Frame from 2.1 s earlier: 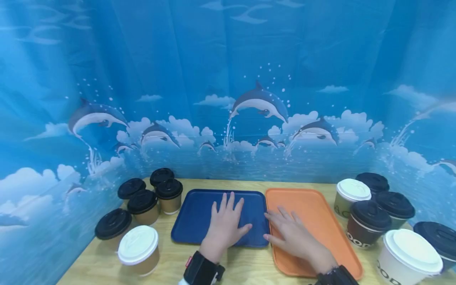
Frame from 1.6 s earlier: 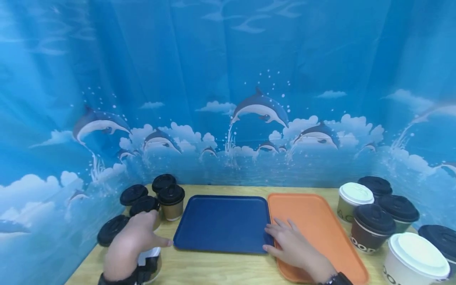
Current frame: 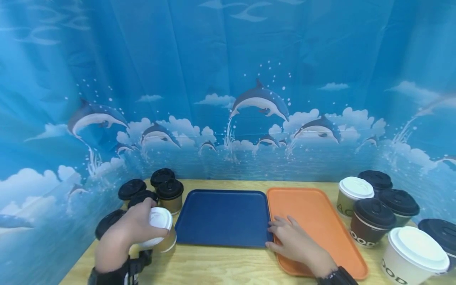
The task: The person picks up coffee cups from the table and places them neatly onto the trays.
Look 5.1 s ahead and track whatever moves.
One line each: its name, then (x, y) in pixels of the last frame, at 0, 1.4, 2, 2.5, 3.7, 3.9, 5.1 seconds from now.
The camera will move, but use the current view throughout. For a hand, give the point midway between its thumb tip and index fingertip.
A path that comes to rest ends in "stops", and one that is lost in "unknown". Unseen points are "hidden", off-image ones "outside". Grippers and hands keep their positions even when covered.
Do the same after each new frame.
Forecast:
brown paper cup with white lid: (160, 230) (257, 188) stops
left hand: (162, 219) (258, 182) (258, 183) (259, 182) (251, 181) (230, 179) (175, 184)

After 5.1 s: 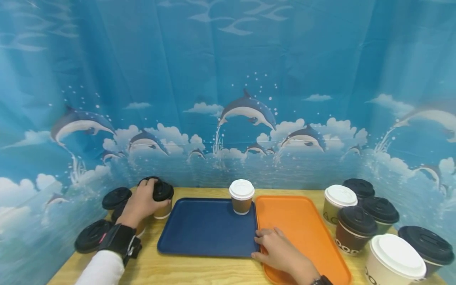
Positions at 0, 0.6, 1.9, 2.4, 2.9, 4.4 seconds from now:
brown paper cup with black lid: (162, 199) (198, 204) (245, 231) stops
brown paper cup with black lid: (93, 240) (93, 240) (93, 240) (93, 240) (93, 240) (103, 241)
left hand: (162, 191) (201, 195) (248, 224) (249, 225) (248, 219) (105, 233)

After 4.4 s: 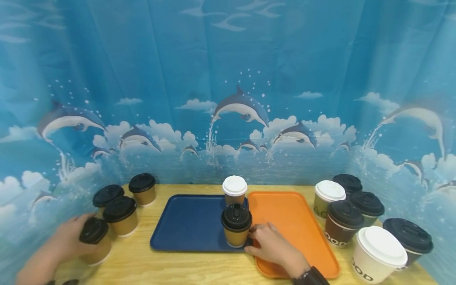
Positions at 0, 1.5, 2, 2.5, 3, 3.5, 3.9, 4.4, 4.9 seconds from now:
brown paper cup with black lid: (93, 240) (128, 218) (179, 200) (204, 188) (207, 189) (208, 190) (208, 194) stops
left hand: (96, 232) (130, 203) (180, 188) (204, 178) (209, 179) (210, 180) (210, 185) (208, 183) (205, 186)

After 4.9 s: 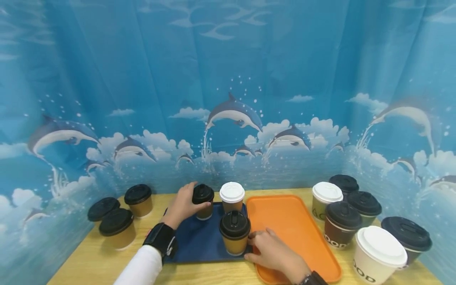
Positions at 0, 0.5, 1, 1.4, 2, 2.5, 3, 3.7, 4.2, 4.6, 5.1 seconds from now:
brown paper cup with black lid: (118, 229) (118, 229) (118, 229) (118, 229) (118, 229) (120, 228) (120, 228) (122, 229) (131, 224) (155, 215) (172, 205)
left hand: (202, 193) (202, 193) (202, 193) (203, 193) (172, 188) (124, 210) (119, 217) (119, 217) (129, 212) (153, 204) (172, 195)

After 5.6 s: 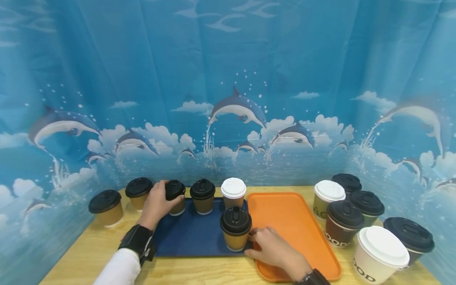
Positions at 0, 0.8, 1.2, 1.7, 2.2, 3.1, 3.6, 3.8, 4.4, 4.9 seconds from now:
brown paper cup with black lid: (108, 208) (108, 208) (108, 208) (108, 208) (107, 210) (108, 212) (109, 218) (113, 218) (157, 221) (196, 228)
left hand: (174, 189) (173, 189) (162, 185) (115, 186) (102, 201) (104, 203) (108, 206) (110, 207) (158, 199) (197, 210)

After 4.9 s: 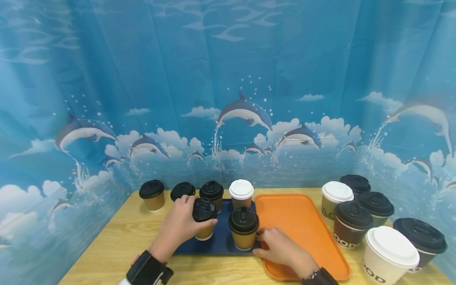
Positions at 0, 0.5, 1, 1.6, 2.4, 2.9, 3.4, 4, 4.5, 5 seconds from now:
left hand: (206, 209) (211, 212) (210, 213) (212, 215) (209, 215) (209, 217) (209, 217) (209, 216) (199, 205) (148, 191)

